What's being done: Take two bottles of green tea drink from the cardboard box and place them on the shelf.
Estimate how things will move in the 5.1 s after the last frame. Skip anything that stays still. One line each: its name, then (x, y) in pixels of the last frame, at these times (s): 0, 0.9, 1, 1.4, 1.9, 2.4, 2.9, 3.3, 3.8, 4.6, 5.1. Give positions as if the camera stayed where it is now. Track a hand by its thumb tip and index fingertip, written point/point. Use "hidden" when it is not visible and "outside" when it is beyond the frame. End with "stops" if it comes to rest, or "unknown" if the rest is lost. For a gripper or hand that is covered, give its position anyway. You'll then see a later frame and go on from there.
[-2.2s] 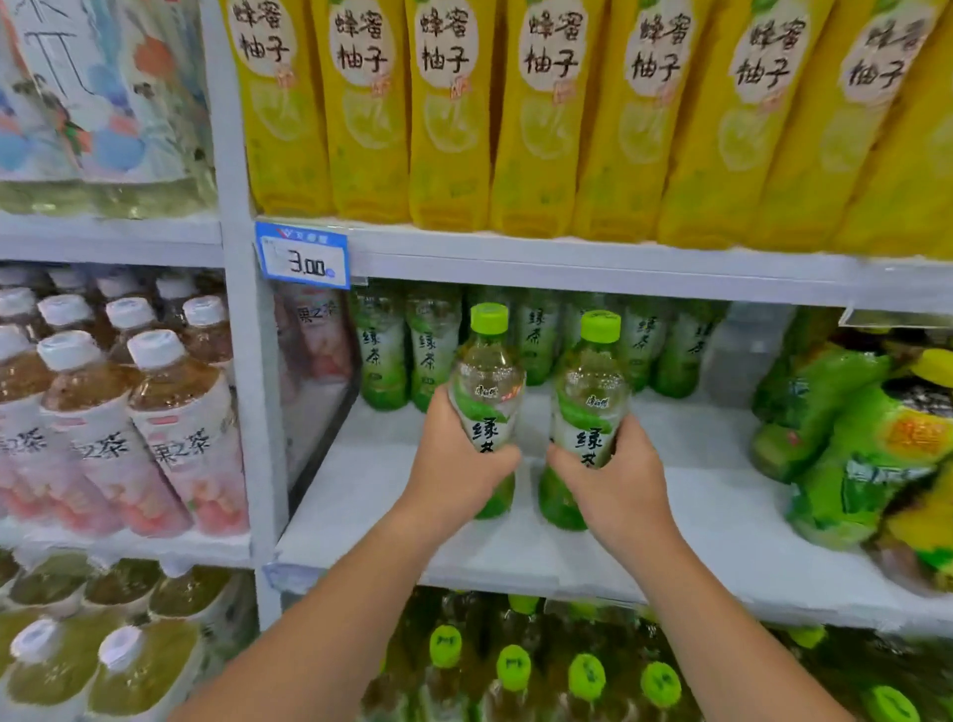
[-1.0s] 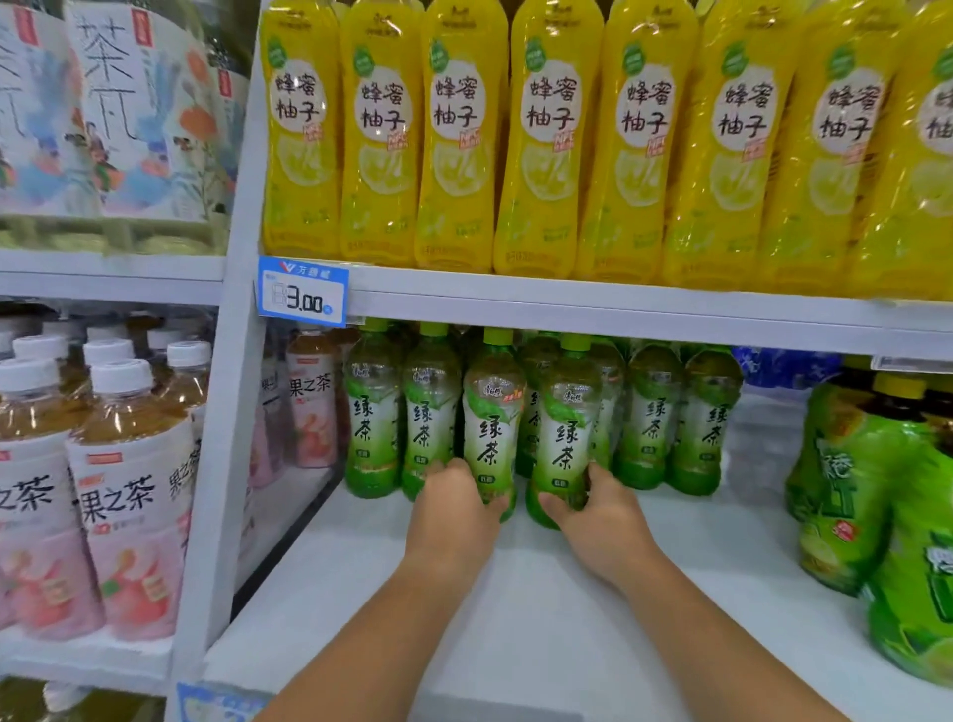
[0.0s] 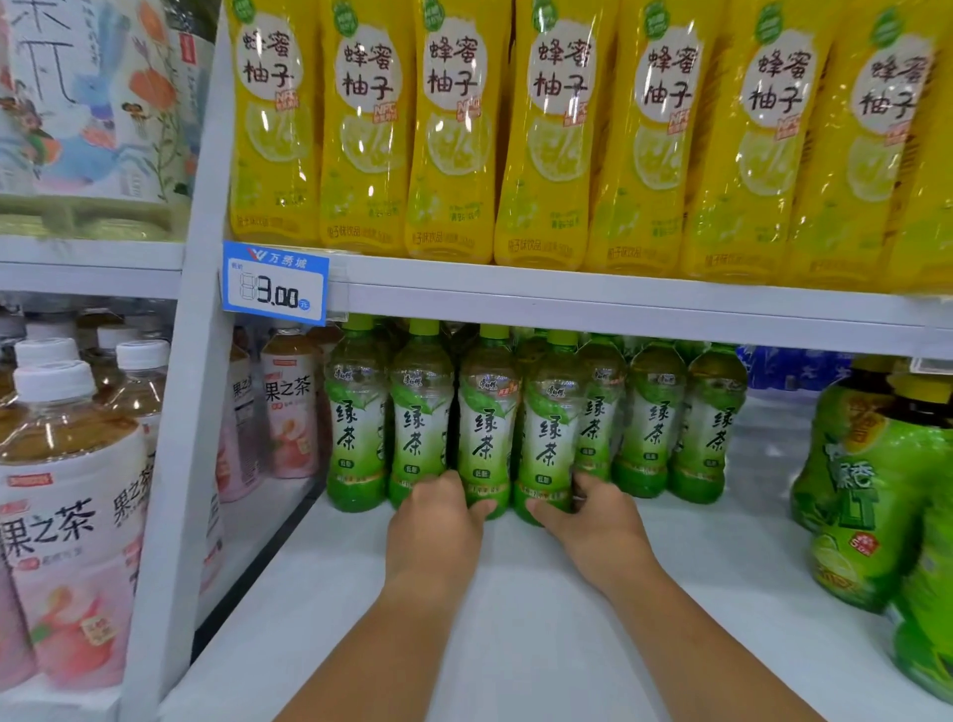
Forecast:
green tea bottle: (487, 420) (485, 417) (484, 418) (494, 438) stops
green tea bottle: (549, 424) (546, 420) (547, 424) (558, 442) stops
left hand: (492, 490)/(466, 491) (486, 496)/(472, 495) (492, 495)/(482, 495) (502, 577)/(471, 564) outside unknown
right hand: (528, 504)/(541, 482) (538, 500)/(542, 486) (540, 501)/(540, 495) (585, 567)/(582, 550) outside unknown

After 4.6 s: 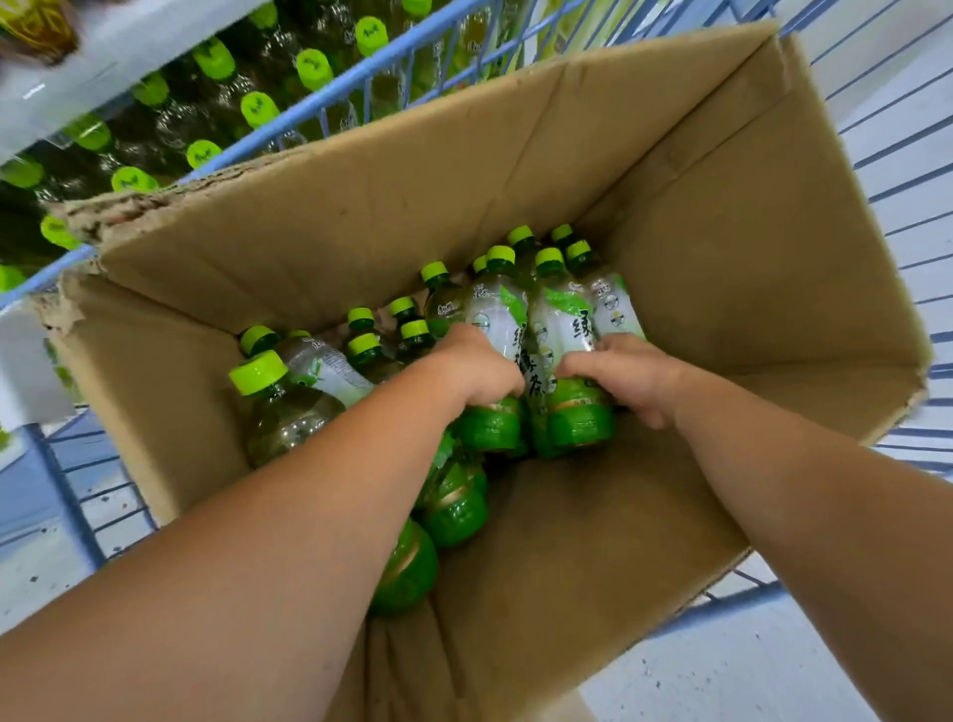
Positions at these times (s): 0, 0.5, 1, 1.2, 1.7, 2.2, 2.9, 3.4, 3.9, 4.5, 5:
green tea bottle: (494, 350) (517, 361) (312, 619) outside hidden hidden outside outside outside outside outside
green tea bottle: (566, 350) (644, 369) (679, 537) outside hidden hidden outside outside outside outside outside
left hand: (530, 390)/(478, 350) (579, 416)/(536, 367) outside/(381, 554) unknown
right hand: (551, 371)/(568, 365) (616, 402)/(634, 381) (627, 644)/(625, 548) outside unknown

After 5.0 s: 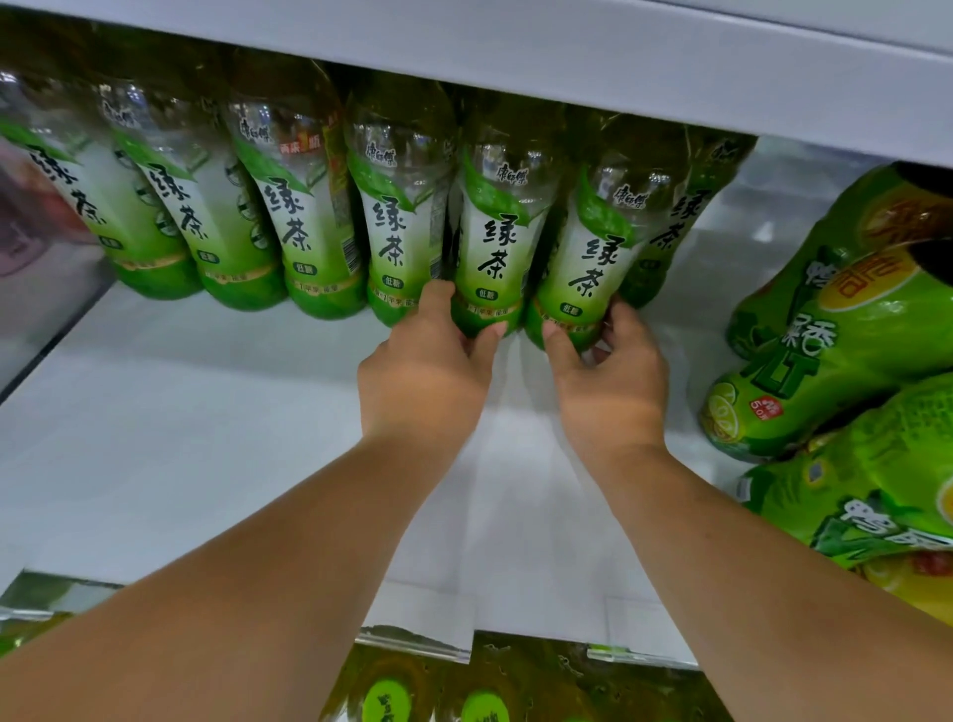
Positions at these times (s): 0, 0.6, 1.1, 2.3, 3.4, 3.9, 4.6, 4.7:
green tea bottle: (500, 223) (501, 216) (498, 259) stops
green tea bottle: (603, 238) (604, 232) (598, 248) (579, 286) stops
left hand: (495, 316)/(453, 289) (481, 315)/(451, 288) (478, 358)/(467, 341) unknown
right hand: (545, 322)/(576, 298) (545, 315)/(576, 293) (561, 327)/(569, 324) unknown

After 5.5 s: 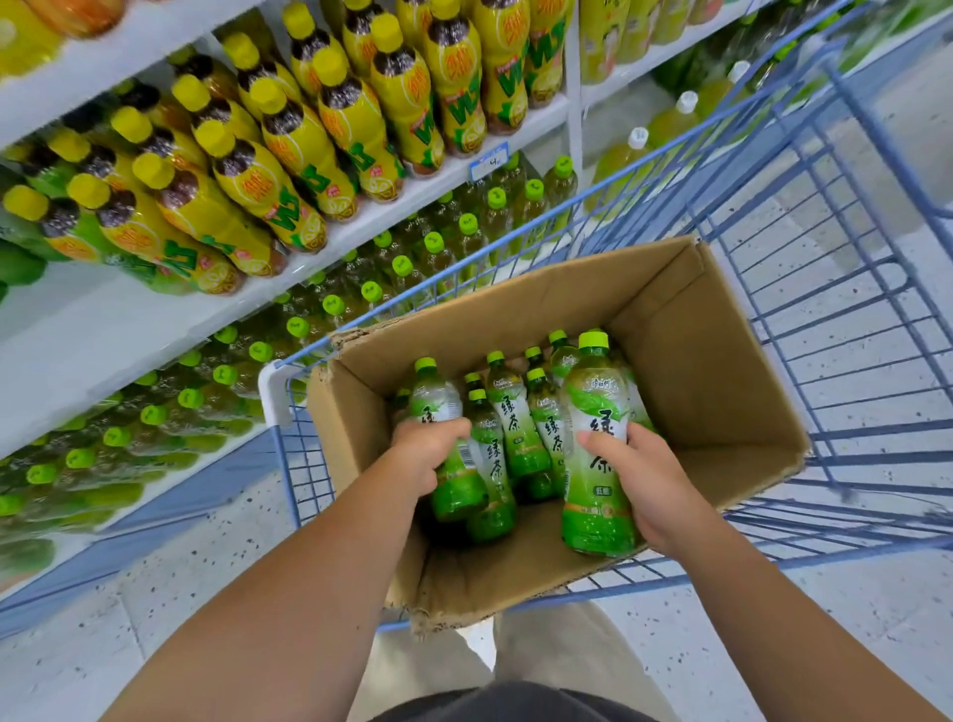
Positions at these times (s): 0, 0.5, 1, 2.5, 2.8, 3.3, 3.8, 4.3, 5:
green tea bottle: (597, 444) (511, 469) (147, 521) (48, 280) (54, 278) (56, 203) (58, 180) (54, 177) (37, 204)
green tea bottle: (445, 439) (353, 491) outside outside outside outside outside stops
left hand: (478, 433)/(455, 432) (419, 478)/(384, 451) (76, 536)/(46, 502) (19, 301)/outside (52, 333)/(18, 305) (46, 323)/(15, 297) (39, 317)/(2, 291) (39, 318)/(7, 293) (40, 315)/(10, 291)
right hand: (577, 435)/(573, 422) (466, 453)/(487, 430) (125, 504)/(166, 472) (52, 307)/(54, 273) (74, 325)/(86, 304) (80, 259)/(97, 232) (78, 234)/(100, 214) (84, 232)/(106, 216) (72, 258)/(78, 229)

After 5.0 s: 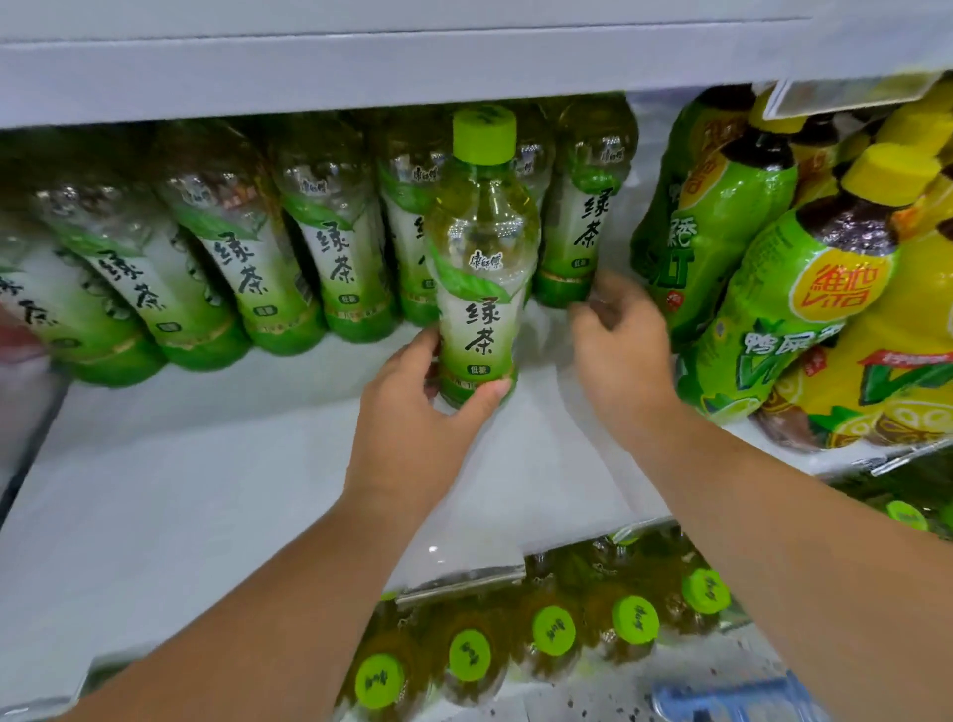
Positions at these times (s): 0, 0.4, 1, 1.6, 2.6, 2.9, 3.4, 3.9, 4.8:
green tea bottle: (481, 268) (368, 318) outside outside outside stops
left hand: (505, 378)/(466, 327) (387, 430)/(361, 387) (61, 533)/(47, 467) (49, 551)/(103, 507) outside unknown
right hand: (566, 312)/(577, 280) (354, 420)/(356, 375) (51, 418)/(73, 384) (46, 425)/(49, 387) (130, 604)/(213, 555) unknown

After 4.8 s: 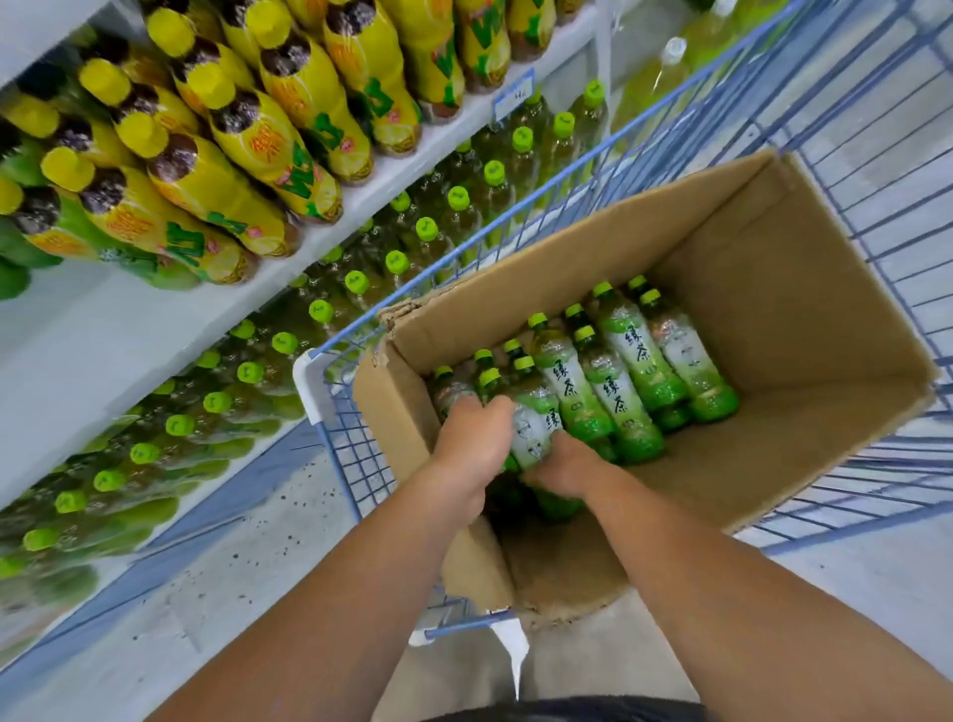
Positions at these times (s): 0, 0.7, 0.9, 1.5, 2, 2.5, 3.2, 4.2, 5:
green tea bottle: (517, 429) (559, 440) (502, 441) (342, 406) (301, 426) (191, 509) outside outside outside
green tea bottle: hidden hidden hidden (489, 400) (492, 424) (422, 496) outside outside outside
left hand: (501, 406)/(497, 416) (585, 442)/(581, 425) (541, 455)/(518, 421) (378, 414)/(371, 389) (344, 426)/(340, 402) (258, 492)/(253, 457) outside outside outside
right hand: (519, 480)/(536, 464) (560, 498)/(535, 470) (543, 478)/(523, 475) (443, 434)/(478, 435) (490, 420)/(500, 430) (369, 514)/(411, 496) outside outside outside

